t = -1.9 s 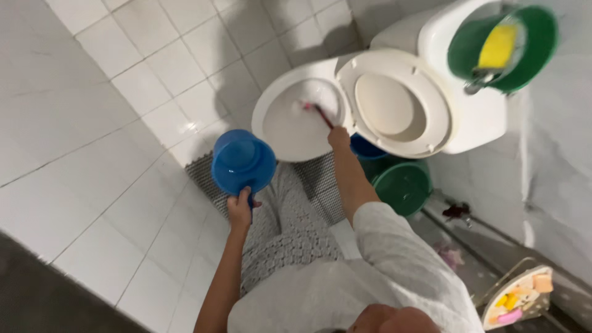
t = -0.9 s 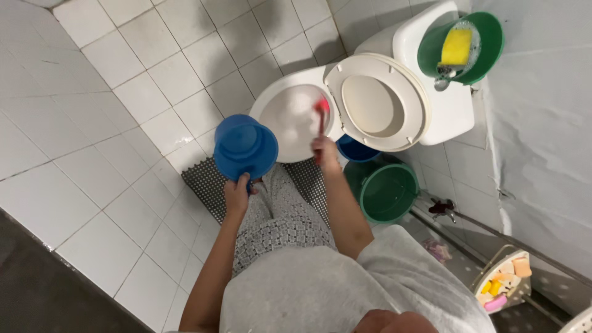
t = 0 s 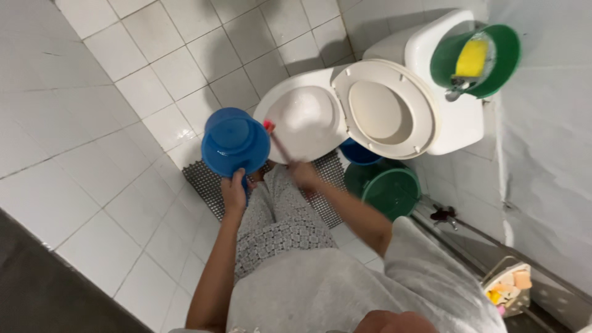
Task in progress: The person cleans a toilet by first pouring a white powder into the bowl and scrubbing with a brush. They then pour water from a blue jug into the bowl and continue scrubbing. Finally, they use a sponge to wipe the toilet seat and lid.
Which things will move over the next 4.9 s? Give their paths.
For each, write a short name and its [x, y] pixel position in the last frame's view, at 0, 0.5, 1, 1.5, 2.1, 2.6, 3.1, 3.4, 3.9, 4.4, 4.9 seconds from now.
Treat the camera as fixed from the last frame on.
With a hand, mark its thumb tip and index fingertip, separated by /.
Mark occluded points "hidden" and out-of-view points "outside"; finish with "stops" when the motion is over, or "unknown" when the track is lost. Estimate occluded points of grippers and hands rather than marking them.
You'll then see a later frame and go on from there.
blue plastic water dipper: [235, 144] [234, 138] [234, 148] [236, 145] [238, 155] [231, 153] [236, 149] [234, 147] [236, 145] [241, 156] [242, 148]
red toilet brush: [285, 155] [315, 108] [315, 121] [307, 159] [320, 118] [298, 121] [290, 141] [282, 143] [299, 133] [299, 125] [277, 143]
right hand: [294, 149]/[291, 153] [300, 130]/[296, 134] [306, 125]/[304, 129] [317, 157]/[314, 160] [318, 125]/[317, 126] [299, 140]/[292, 141] [306, 135]/[301, 139] [299, 132]/[295, 137] [295, 141]/[296, 148] [289, 126]/[288, 136] [287, 122]/[280, 135]

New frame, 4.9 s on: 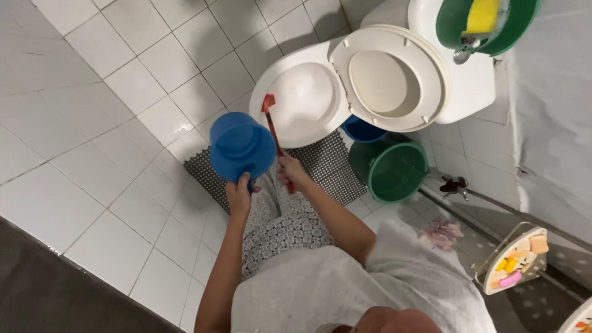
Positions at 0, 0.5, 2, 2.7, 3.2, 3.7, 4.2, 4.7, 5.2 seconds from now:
blue plastic water dipper: [241, 148] [243, 157] [244, 159] [246, 164] [239, 165] [238, 168] stops
red toilet brush: [278, 142] [310, 129] [317, 130] [300, 140] [303, 126] [304, 155] [307, 161] [327, 115] [305, 169]
left hand: [245, 174]/[250, 179] [247, 181]/[251, 186] [247, 188]/[252, 193] [249, 190]/[255, 193] [246, 190]/[252, 193] [245, 193]/[252, 197] stops
right hand: [287, 121]/[280, 135] [299, 91]/[293, 102] [305, 148]/[306, 150] [312, 149]/[313, 148] [309, 147]/[309, 150] [307, 169]/[302, 166] [328, 174]/[319, 158] [348, 144]/[339, 129] [329, 176]/[322, 167]

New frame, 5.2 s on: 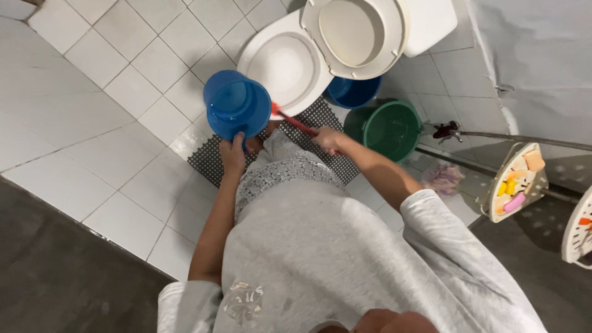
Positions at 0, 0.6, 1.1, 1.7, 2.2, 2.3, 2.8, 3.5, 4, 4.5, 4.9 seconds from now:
red toilet brush: [301, 127] [327, 109] [287, 116] [315, 75] [297, 102] [298, 103] [305, 95] [305, 100] [298, 115] [319, 93] [288, 99]
right hand: [324, 138]/[318, 129] [332, 131]/[329, 119] [301, 129]/[297, 134] [318, 84]/[310, 79] [303, 118]/[300, 117] [307, 123]/[305, 118] [314, 121]/[313, 103] [316, 124]/[316, 106] [315, 153]/[317, 142] [325, 104]/[325, 102] [301, 109]/[299, 110]

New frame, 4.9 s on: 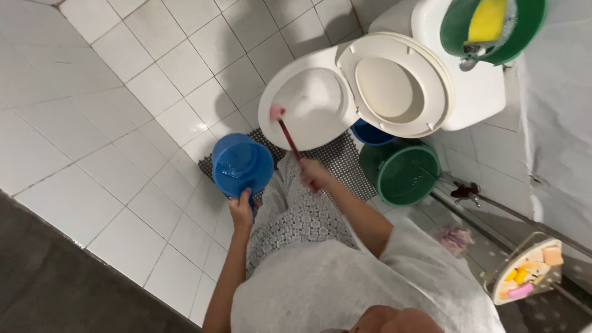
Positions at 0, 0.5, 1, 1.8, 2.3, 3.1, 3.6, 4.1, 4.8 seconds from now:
blue plastic water dipper: [242, 166] [245, 161] [248, 161] [250, 177] [259, 182] [267, 180] [308, 130] [271, 141] [260, 159]
red toilet brush: [293, 148] [321, 111] [326, 108] [345, 144] [337, 135] [337, 135] [348, 148] [343, 154] [325, 130]
left hand: [247, 187]/[253, 190] [249, 186]/[255, 189] [250, 189]/[255, 196] [253, 201]/[259, 203] [263, 207]/[266, 206] [268, 206]/[273, 207] [328, 148]/[329, 155] [284, 163]/[283, 163] [271, 186]/[271, 187]
right hand: [306, 155]/[305, 156] [316, 144]/[313, 141] [317, 112]/[320, 104] [360, 159]/[356, 145] [357, 177]/[357, 163] [355, 168]/[355, 157] [360, 178]/[360, 163] [366, 190]/[363, 175] [346, 169]/[345, 156]

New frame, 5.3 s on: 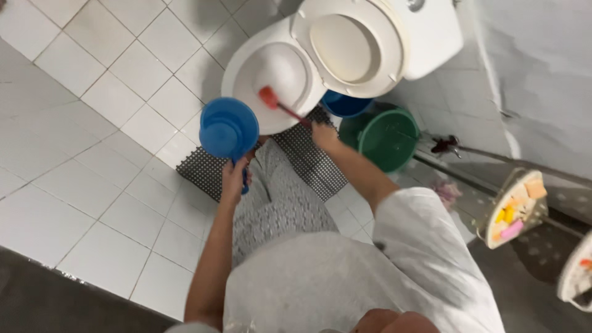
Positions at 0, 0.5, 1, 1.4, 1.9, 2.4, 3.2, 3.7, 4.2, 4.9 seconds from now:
blue plastic water dipper: [228, 130] [223, 128] [220, 129] [227, 132] [227, 127] [253, 169] [284, 186] [309, 179] [337, 166] [372, 188]
red toilet brush: [294, 115] [309, 120] [296, 126] [293, 99] [276, 132] [310, 177] [328, 206] [353, 221] stops
left hand: [244, 156]/[245, 159] [239, 155]/[240, 156] [239, 158]/[240, 163] [243, 162]/[244, 166] [245, 163]/[245, 165] [267, 204]/[265, 206] [287, 208]/[285, 208] [305, 194]/[305, 197] [306, 183]/[298, 178] [326, 162]/[322, 154]
right hand: [315, 124]/[314, 117] [319, 143]/[319, 133] [312, 147]/[303, 136] [290, 127]/[291, 124] [288, 144]/[286, 139] [310, 194]/[309, 183] [324, 214]/[324, 211] [312, 199]/[308, 196] [329, 171]/[331, 174] [372, 212]/[370, 210]

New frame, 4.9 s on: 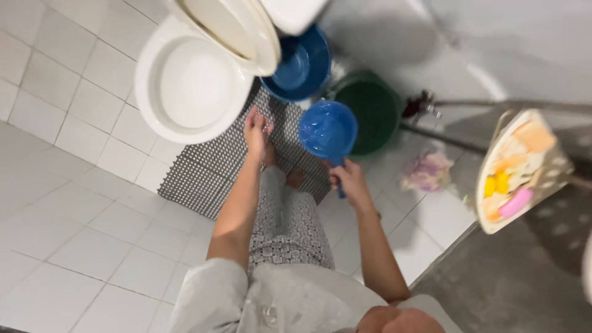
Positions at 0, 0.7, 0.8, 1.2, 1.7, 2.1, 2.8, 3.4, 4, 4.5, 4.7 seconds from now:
blue plastic water dipper: [327, 130] [298, 123] [291, 127] [231, 83] [222, 63] [146, 20] [356, 123] [227, 128] stops
left hand: [260, 114]/[256, 106] [276, 77]/[268, 57] [269, 88]/[262, 72] [192, 66]/[195, 65] [212, 57]/[201, 48] [199, 34]/[202, 34] outside [244, 22]/[209, 12] [233, 28]/[201, 11] outside outside
right hand: [333, 168]/[331, 165] [314, 176]/[313, 165] [306, 173]/[310, 159] [255, 141]/[263, 115] [253, 125]/[253, 96] [237, 106]/[211, 64] [366, 142]/[378, 144] unknown

